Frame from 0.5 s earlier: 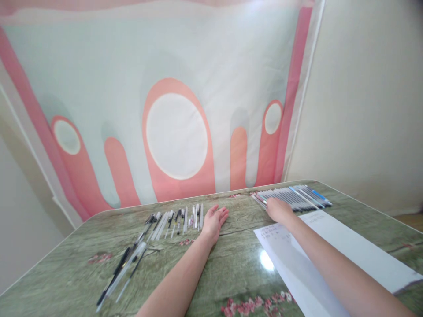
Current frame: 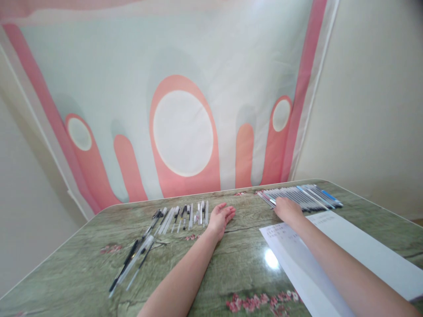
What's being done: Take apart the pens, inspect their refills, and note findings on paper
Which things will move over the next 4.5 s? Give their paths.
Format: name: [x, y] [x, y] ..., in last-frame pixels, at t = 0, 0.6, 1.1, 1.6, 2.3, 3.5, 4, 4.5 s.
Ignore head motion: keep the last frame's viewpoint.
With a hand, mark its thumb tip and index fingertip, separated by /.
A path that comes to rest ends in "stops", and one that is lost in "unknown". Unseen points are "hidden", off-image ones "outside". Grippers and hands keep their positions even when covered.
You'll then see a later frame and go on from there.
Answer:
translucent pen barrel: [207, 212] [207, 212] [207, 212] [208, 207] [211, 209] hidden [221, 196] [214, 198]
left hand: [231, 209]/[226, 205] [232, 213]/[231, 208] [220, 218]/[213, 212] [218, 217]/[215, 213] [219, 219]/[216, 217] [227, 220]/[230, 218] [222, 208]/[222, 203] [223, 205]/[221, 205]
right hand: [277, 208]/[278, 207] [263, 208]/[267, 210] [235, 228]/[233, 227] [235, 224]/[234, 224] [228, 217]/[224, 216] [236, 212]/[236, 214] [238, 212]/[233, 211] [230, 223]/[230, 226]

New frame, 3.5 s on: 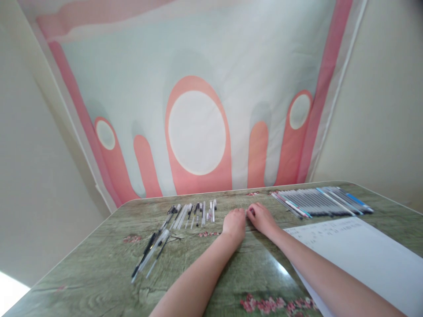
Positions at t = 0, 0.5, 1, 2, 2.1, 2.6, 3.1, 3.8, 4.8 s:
translucent pen barrel: hidden [234, 194] [228, 196] [222, 200] [223, 200] [234, 203] [238, 204] [241, 213] hidden
thin black ink refill: hidden [246, 215] [247, 210] [250, 199] [250, 199] [250, 203] hidden hidden hidden
left hand: [240, 218]/[243, 217] [235, 206]/[235, 201] [236, 203]/[234, 203] [230, 199]/[228, 200] [230, 199]/[229, 200] [241, 203]/[241, 204] [243, 204]/[246, 205] [248, 213]/[250, 212] [247, 211]/[252, 210]
right hand: [249, 211]/[249, 213] [252, 212]/[247, 210] [243, 222]/[243, 225] [261, 197]/[262, 197] [260, 197]/[261, 197] [249, 203]/[249, 200] [259, 199]/[252, 201] [221, 204]/[220, 204] [219, 206]/[216, 205]

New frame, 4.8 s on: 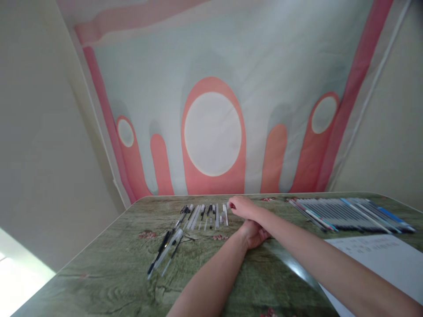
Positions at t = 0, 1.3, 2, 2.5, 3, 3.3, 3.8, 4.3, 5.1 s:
small pen tip cone: [229, 205] [278, 219] stops
right hand: [234, 208]/[231, 208] [282, 223]/[277, 220] [283, 223]/[279, 220] [285, 221]/[280, 219] [285, 221]/[280, 220] [284, 222]/[280, 221] [284, 223]/[280, 221] [284, 221]/[281, 225] [283, 223]/[282, 224]

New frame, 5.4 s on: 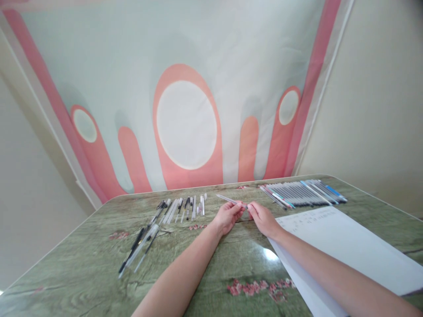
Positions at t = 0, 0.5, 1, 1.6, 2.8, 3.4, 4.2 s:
translucent pen barrel: [233, 202] [235, 201] [232, 203] [232, 204] [233, 204] [233, 204] [274, 187]
left hand: [241, 205]/[242, 204] [242, 205]/[243, 204] [240, 206]/[241, 205] [239, 206]/[240, 205] [241, 208]/[241, 206] [241, 208]/[242, 207] [274, 239]/[276, 240]
right hand: [250, 207]/[249, 214] [251, 206]/[250, 217] [250, 207]/[250, 216] [249, 211]/[248, 216] [250, 209]/[250, 218] [249, 211]/[249, 218] [266, 188]/[260, 180]

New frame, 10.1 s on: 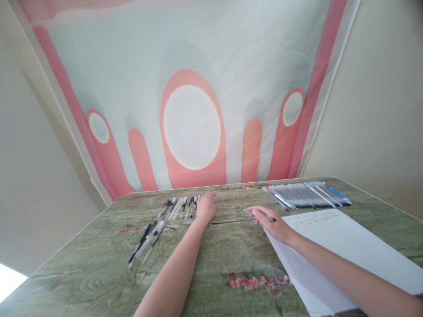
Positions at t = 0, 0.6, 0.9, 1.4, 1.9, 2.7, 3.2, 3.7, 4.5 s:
clear pen cap with black clip: [212, 195] [214, 194] [215, 194] [232, 205] [240, 211] [235, 212] [235, 210] [236, 208] [236, 203]
left hand: [212, 201]/[216, 195] [212, 196]/[213, 192] [213, 198]/[214, 195] [232, 209]/[232, 206] [242, 216]/[243, 209] [240, 214]/[239, 213] [243, 218]/[239, 217] [242, 209]/[241, 211] [234, 200]/[235, 203]

